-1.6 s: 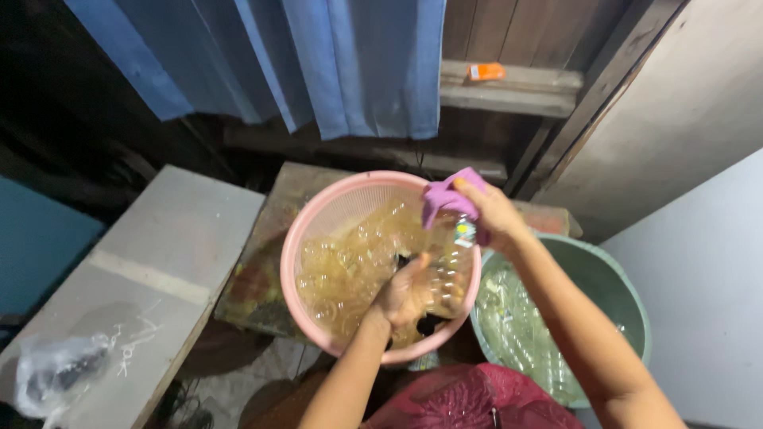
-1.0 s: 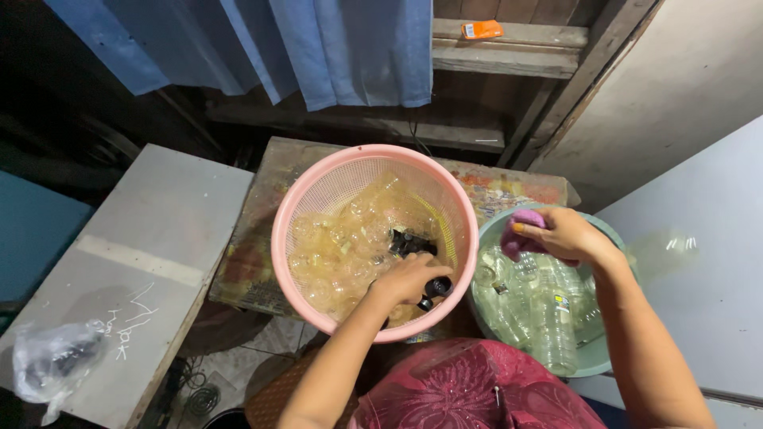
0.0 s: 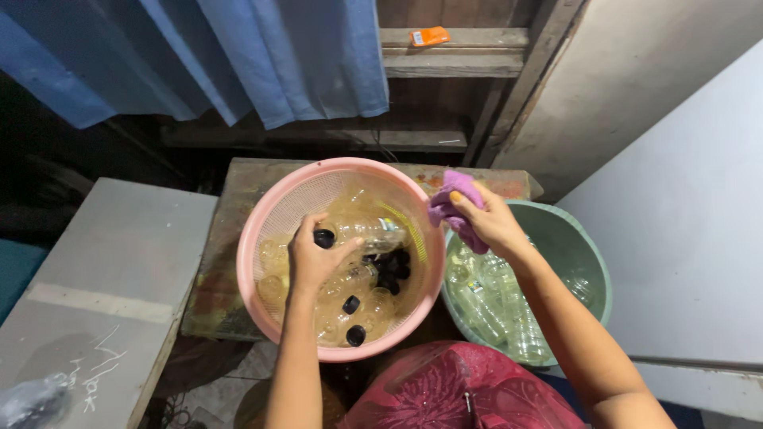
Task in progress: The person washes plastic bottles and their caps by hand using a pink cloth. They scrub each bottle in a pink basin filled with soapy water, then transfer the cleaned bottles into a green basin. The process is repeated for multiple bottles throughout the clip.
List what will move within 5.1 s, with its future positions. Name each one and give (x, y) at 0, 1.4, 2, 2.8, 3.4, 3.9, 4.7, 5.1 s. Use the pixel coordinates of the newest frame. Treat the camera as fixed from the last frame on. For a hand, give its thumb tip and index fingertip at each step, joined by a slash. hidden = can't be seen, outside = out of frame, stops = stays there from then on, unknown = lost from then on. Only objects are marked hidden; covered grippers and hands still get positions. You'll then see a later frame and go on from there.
pink-purple cloth: (457, 205) (382, 205) (417, 210) (417, 199) (418, 218) (403, 234) (535, 223) (502, 242)
clear plastic bottle: (364, 234) (394, 258) (402, 248) (405, 244) (392, 218) (377, 221) (531, 295) hidden
left hand: (360, 242)/(329, 212) (377, 237)/(395, 238) (380, 242)/(402, 236) (400, 232)/(395, 221) (374, 205)/(389, 199) (380, 215)/(357, 204) (409, 242)/(399, 226) (419, 218)/(398, 208)
right hand: (452, 199)/(445, 190) (378, 215)/(372, 203) (389, 186)/(384, 175) (404, 178)/(401, 180) (423, 203)/(405, 197) (391, 239)/(401, 206) (521, 234)/(527, 218) (500, 217)/(487, 214)

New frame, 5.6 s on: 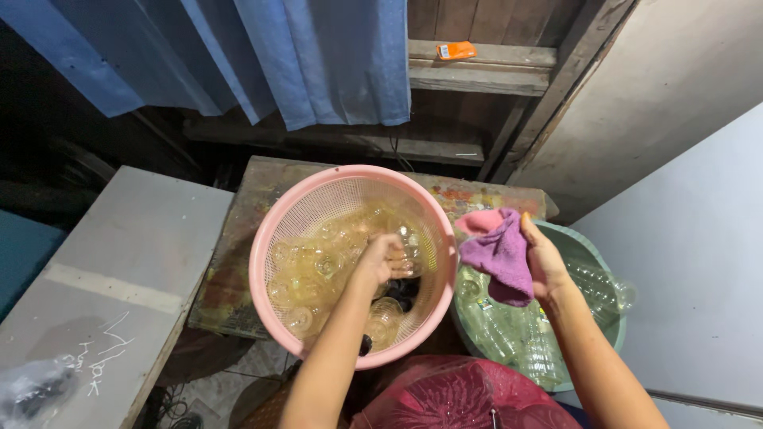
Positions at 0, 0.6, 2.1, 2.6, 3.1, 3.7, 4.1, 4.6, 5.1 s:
pink-purple cloth: (498, 253) (426, 245) (391, 237) (462, 221) (447, 281) (572, 302) (557, 290) (507, 234) (399, 225)
clear plastic bottle: (399, 242) (403, 232) (397, 228) (440, 244) (420, 229) (534, 333) hidden hidden hidden
clear plastic bottle: hidden hidden hidden hidden hidden hidden (348, 247) (381, 209) (397, 255)
left hand: (405, 240)/(397, 233) (406, 241)/(385, 216) (383, 213)/(417, 220) (423, 235)/(442, 232) (423, 233)/(423, 223) (397, 238)/(383, 221) (349, 247)/(340, 214) (369, 220)/(355, 226) (389, 245)/(405, 244)
right hand: (522, 207)/(478, 214) (420, 206)/(415, 196) (394, 255)/(395, 222) (459, 187)/(435, 187) (431, 255)/(442, 216) (549, 282)/(573, 283) (539, 255)/(534, 265) (512, 189)/(486, 201) (395, 216)/(397, 195)

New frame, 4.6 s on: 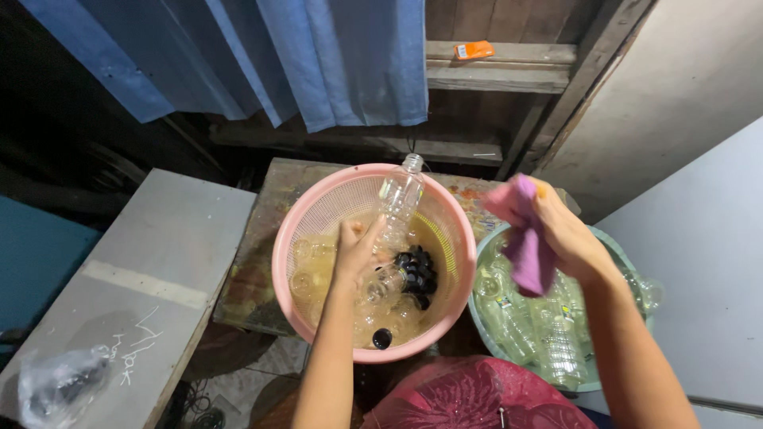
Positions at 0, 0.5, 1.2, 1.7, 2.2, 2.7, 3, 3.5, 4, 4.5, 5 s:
pink-purple cloth: (525, 232) (415, 225) (467, 218) (472, 217) (424, 240) (472, 223) (486, 284) (564, 298) (551, 288) (542, 262) (391, 259)
clear plastic bottle: (397, 209) (413, 255) (435, 254) (446, 255) (405, 224) (448, 274) (461, 255) (547, 326) hidden hidden hidden
clear plastic bottle: hidden hidden hidden hidden hidden hidden hidden hidden (393, 287) (401, 278) (398, 246)
left hand: (386, 219)/(372, 225) (405, 244)/(422, 244) (410, 250)/(461, 265) (446, 248)/(429, 217) (388, 201)/(424, 207) (450, 253)/(458, 253) (442, 240)/(463, 243) (419, 251)/(405, 235) (405, 338)/(406, 309) (390, 273)/(397, 252) (391, 249)/(396, 245)
right hand: (529, 187)/(503, 199) (411, 215)/(414, 195) (432, 182)/(424, 178) (444, 166)/(430, 185) (417, 261)/(413, 227) (464, 182)/(454, 168) (458, 281)/(499, 225) (541, 283)/(560, 266) (521, 269)/(530, 252) (548, 232)/(531, 227) (387, 279)/(390, 245)

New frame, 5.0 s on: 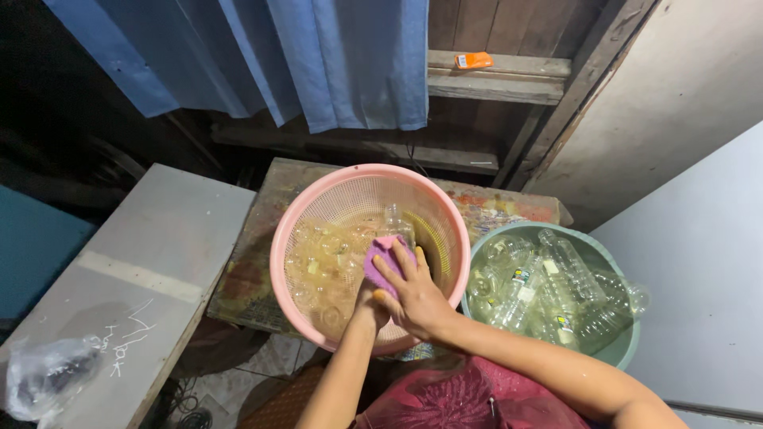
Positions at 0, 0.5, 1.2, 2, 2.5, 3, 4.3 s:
pink-purple cloth: (386, 262) (411, 258) (432, 240) (390, 254) (457, 244) (543, 291) (435, 249)
clear plastic bottle: (393, 250) (397, 250) (422, 268) (399, 246) (434, 285) (519, 287) (567, 284)
left hand: (386, 253)/(391, 249) (395, 248)/(380, 234) (441, 284)/(414, 234) (382, 224)/(411, 223) (429, 261)/(435, 242) (482, 300)/(481, 270) (420, 264)/(413, 244)
right hand: (381, 281)/(385, 248) (396, 248)/(416, 215) (410, 212)/(406, 207) (390, 276)/(387, 247) (444, 202)/(439, 194) (524, 290)/(544, 244) (429, 222)/(430, 210)

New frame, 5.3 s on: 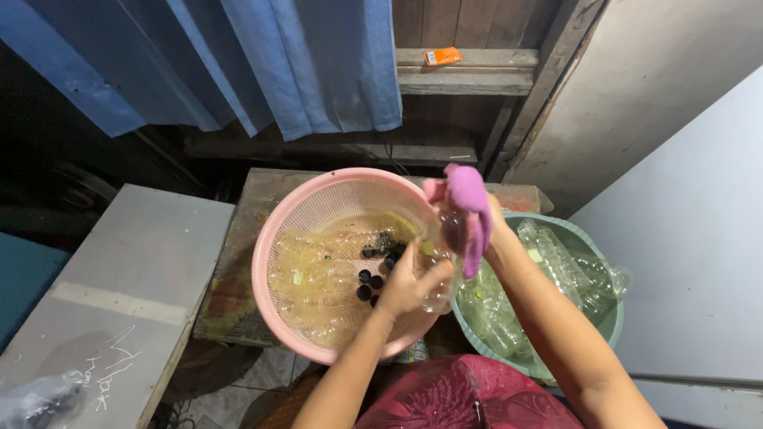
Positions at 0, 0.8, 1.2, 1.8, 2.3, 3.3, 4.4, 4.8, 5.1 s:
pink-purple cloth: (466, 214) (497, 272) (628, 311) (597, 363) (634, 362) (464, 267) (418, 225) (460, 202) (435, 197)
clear plastic bottle: (439, 262) (478, 237) (611, 266) (597, 307) (597, 315) stops
clear plastic bottle: hidden hidden hidden hidden hidden (322, 274) (405, 228) (435, 246) (419, 236)
left hand: (449, 265)/(426, 230) (480, 285)/(473, 254) (461, 288)/(453, 253) (461, 287)/(458, 262) (460, 289)/(458, 268) (349, 270)/(332, 258) (397, 238)/(397, 223) (426, 247)/(427, 229) (419, 225)/(426, 221)
right hand: (447, 176)/(430, 186) (477, 240)/(488, 196) (600, 263)/(622, 232) (603, 331)/(630, 301) (614, 331)/(599, 297) (463, 236)/(450, 233) (415, 234)/(434, 199) (457, 169)/(448, 179) (431, 202)/(426, 200)

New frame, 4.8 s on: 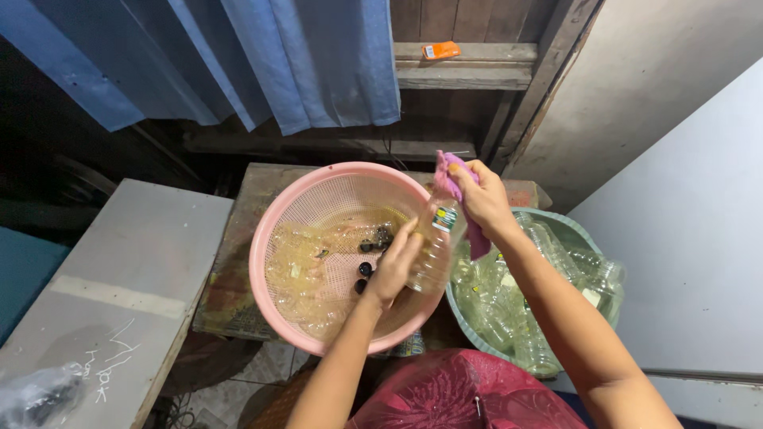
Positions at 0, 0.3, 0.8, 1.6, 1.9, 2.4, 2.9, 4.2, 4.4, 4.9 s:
pink-purple cloth: (460, 197) (435, 192) (437, 238) (618, 232) (583, 233) (563, 230) (595, 226) (611, 237) (632, 234) (624, 224)
clear plastic bottle: (435, 241) (419, 231) (427, 230) (600, 260) (583, 258) (580, 255) stops
left hand: (426, 241)/(427, 224) (419, 220)/(427, 216) (425, 242)/(438, 242) (483, 295)/(479, 262) (481, 294)/(479, 265) (469, 295)/(468, 269) (466, 295)/(464, 271) (453, 283)/(453, 264) (449, 275)/(448, 258) (369, 300)/(360, 280)
right hand: (457, 164)/(448, 174) (431, 197)/(426, 195) (461, 205)/(451, 192) (585, 224)/(612, 198) (558, 237)/(573, 239) (543, 244)/(561, 244) (565, 208)/(566, 226) (599, 224)/(585, 230) (623, 218)/(605, 223) (619, 213)/(603, 209)

